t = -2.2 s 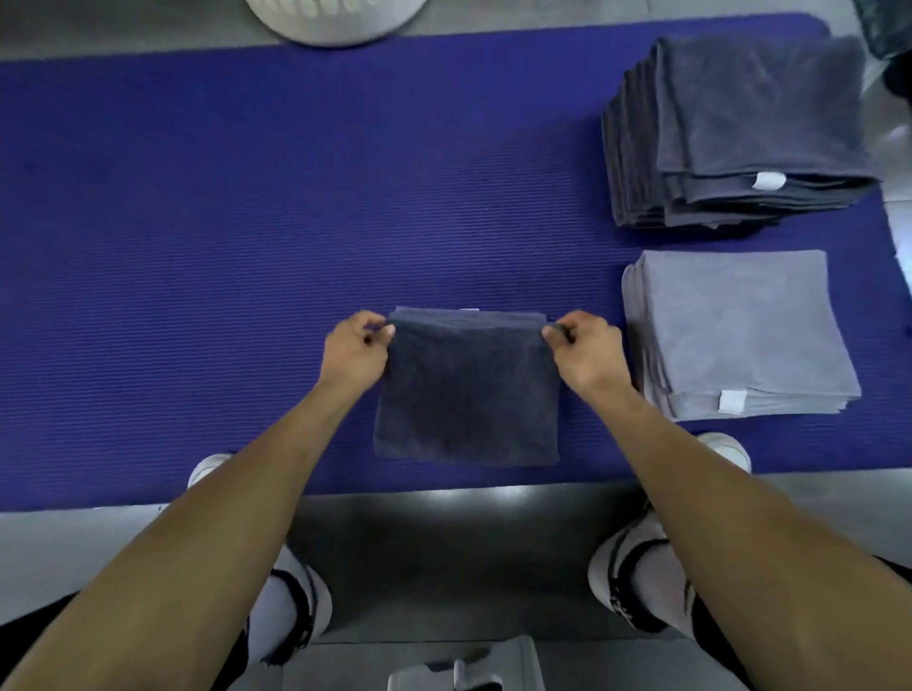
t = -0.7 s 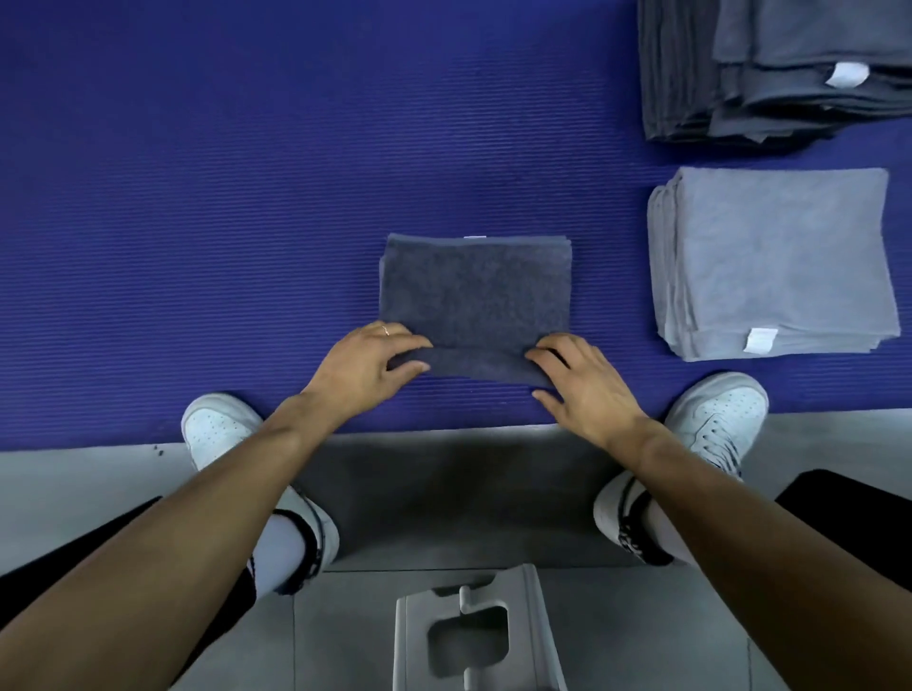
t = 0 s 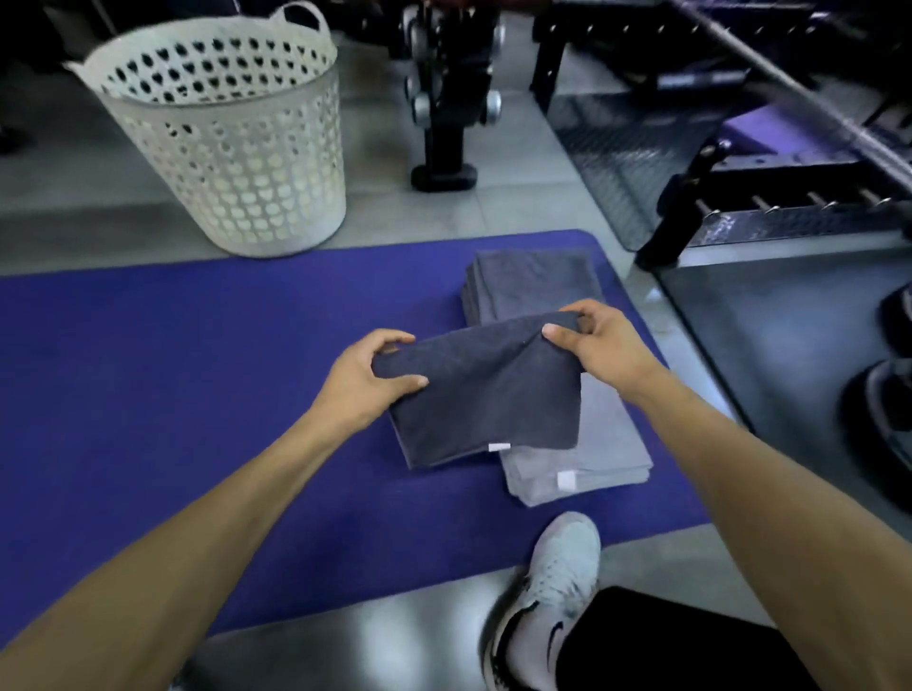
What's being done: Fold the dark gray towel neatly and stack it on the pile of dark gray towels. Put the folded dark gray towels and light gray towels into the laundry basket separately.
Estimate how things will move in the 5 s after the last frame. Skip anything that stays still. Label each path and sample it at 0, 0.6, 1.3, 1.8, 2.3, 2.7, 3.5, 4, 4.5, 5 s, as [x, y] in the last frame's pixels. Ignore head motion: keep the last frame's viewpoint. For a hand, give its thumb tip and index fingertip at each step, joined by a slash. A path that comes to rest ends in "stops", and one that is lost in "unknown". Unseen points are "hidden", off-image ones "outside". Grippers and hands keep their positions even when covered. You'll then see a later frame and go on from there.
dark gray towel: [487, 388] [571, 273] [539, 275] stops
white perforated laundry basket: [228, 135] [228, 135] [228, 135] [228, 135] [228, 135] [243, 135] [291, 218] [293, 248] stops
left hand: [428, 382]/[416, 342] [525, 216]/[508, 208] [474, 260]/[477, 260] [302, 195]/[310, 195] [213, 112]/[221, 110] [221, 118]/[222, 133] [224, 210]/[234, 206] [455, 263]/[458, 257] [535, 263]/[531, 243] [530, 282]/[532, 257]
right hand: [542, 330]/[550, 320] [628, 206]/[631, 220] [555, 269]/[547, 269] [396, 182]/[391, 183] [292, 101]/[290, 97] [301, 121]/[298, 123] [312, 209]/[312, 205] [563, 298]/[558, 298] [586, 273]/[595, 266] [563, 266]/[586, 224]

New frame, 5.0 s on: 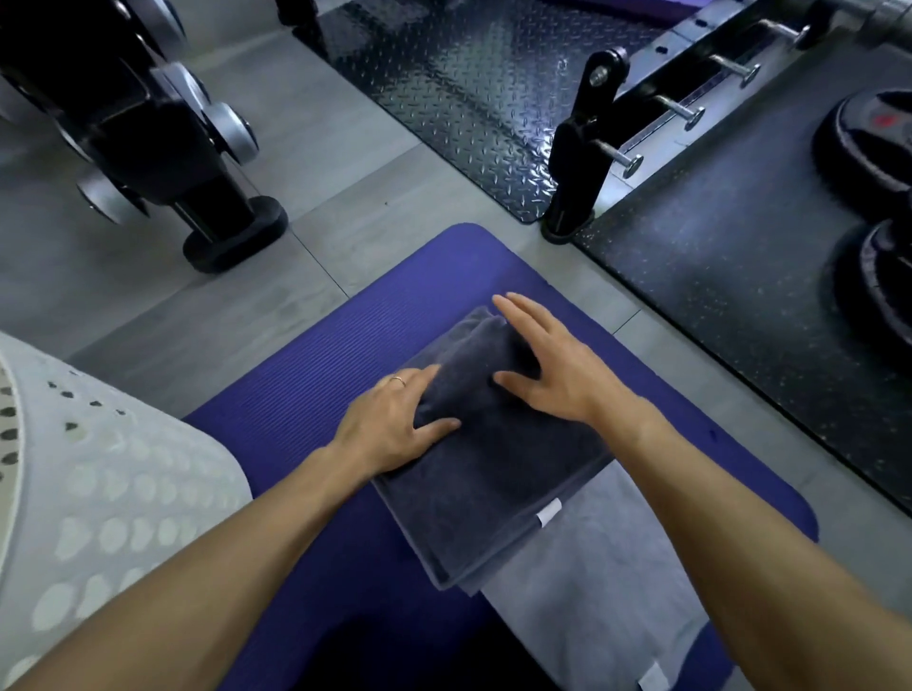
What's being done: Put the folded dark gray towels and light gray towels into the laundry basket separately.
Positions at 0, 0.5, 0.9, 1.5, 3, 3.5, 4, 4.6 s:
dark gray towel: [487, 449] [487, 449] [474, 461] [472, 458] hidden outside outside outside
stack of dark gray towels: [487, 453] [487, 453] [475, 462] [473, 459] hidden outside [4, 669] [4, 669]
left hand: [459, 417]/[436, 357] [450, 419]/[429, 356] [440, 418]/[435, 359] [428, 411]/[446, 376] unknown
right hand: [497, 377]/[498, 294] [486, 395]/[493, 304] [481, 398]/[491, 310] [511, 414]/[499, 354] unknown

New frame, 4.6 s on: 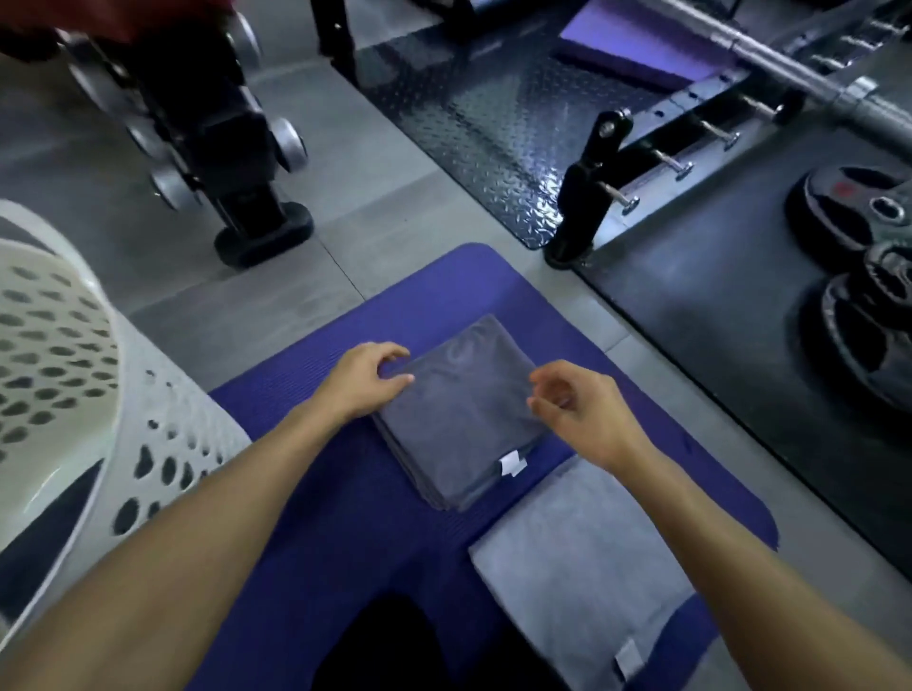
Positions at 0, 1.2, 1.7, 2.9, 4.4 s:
stack of dark gray towels: [459, 410] [465, 421] [483, 400] outside outside
left hand: [413, 381]/[408, 357] [449, 395]/[455, 353] [474, 399]/[496, 357] outside outside
right hand: [529, 402]/[528, 385] [496, 413]/[496, 350] [541, 413]/[549, 351] outside [72, 521]/[8, 515]

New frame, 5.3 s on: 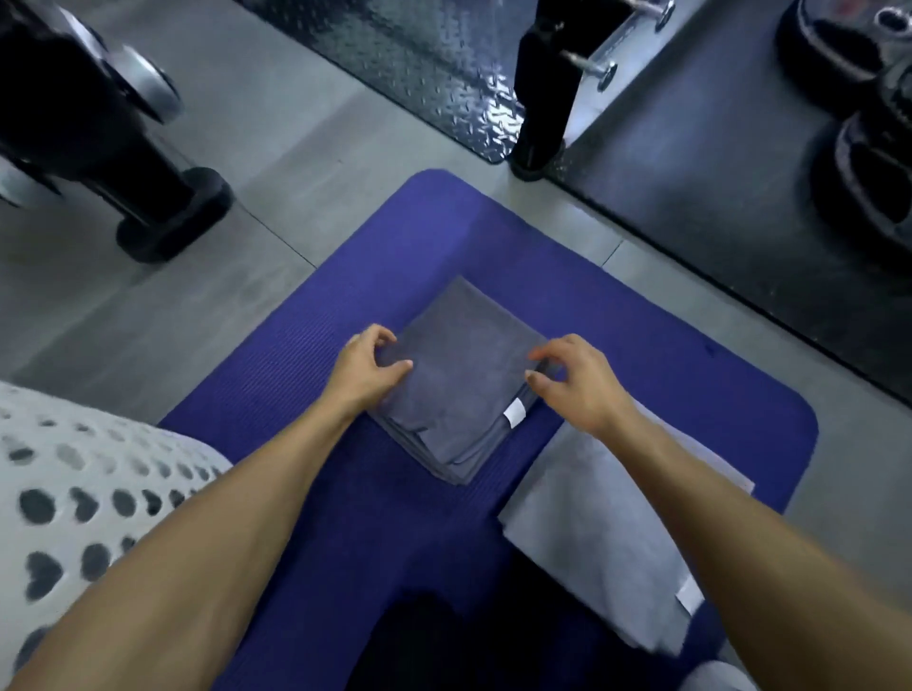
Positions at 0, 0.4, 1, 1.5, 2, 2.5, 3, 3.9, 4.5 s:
stack of dark gray towels: [459, 379] [456, 370] [456, 382] [367, 466] hidden outside outside outside outside
left hand: [409, 367]/[394, 349] [440, 371]/[419, 323] [437, 379]/[427, 330] [334, 410]/[313, 292] unknown
right hand: [529, 375]/[530, 362] [482, 381]/[489, 316] [490, 379]/[494, 321] [450, 418]/[462, 280] unknown

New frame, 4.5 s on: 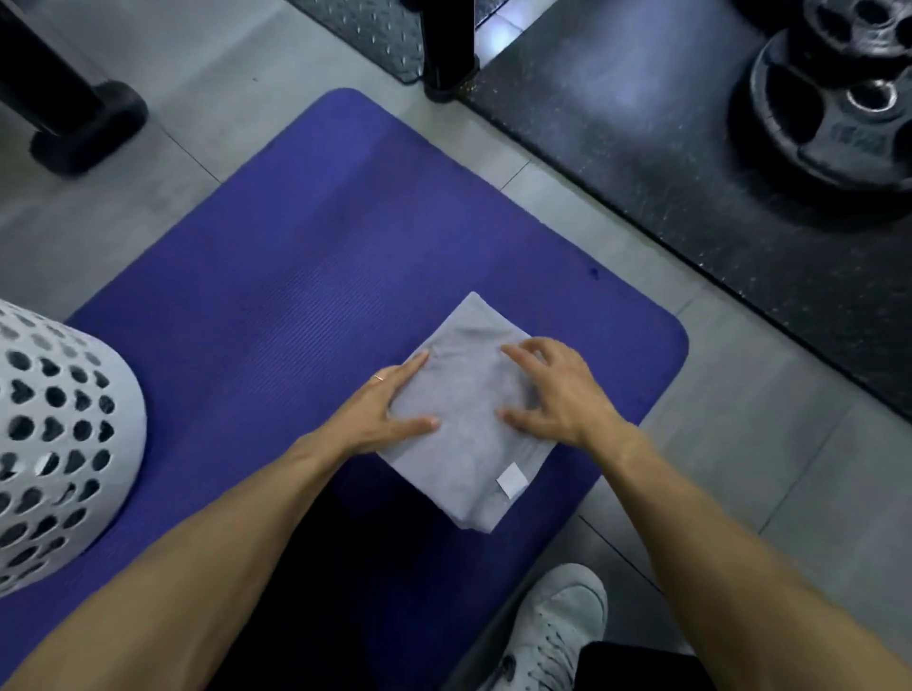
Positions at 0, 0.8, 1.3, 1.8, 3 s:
stack of light gray towels: [467, 413] [470, 413] [63, 350] hidden outside
left hand: [440, 422]/[426, 351] [451, 421]/[438, 346] outside unknown
right hand: [499, 410]/[506, 347] [496, 405]/[506, 336] [124, 307]/[118, 115] unknown

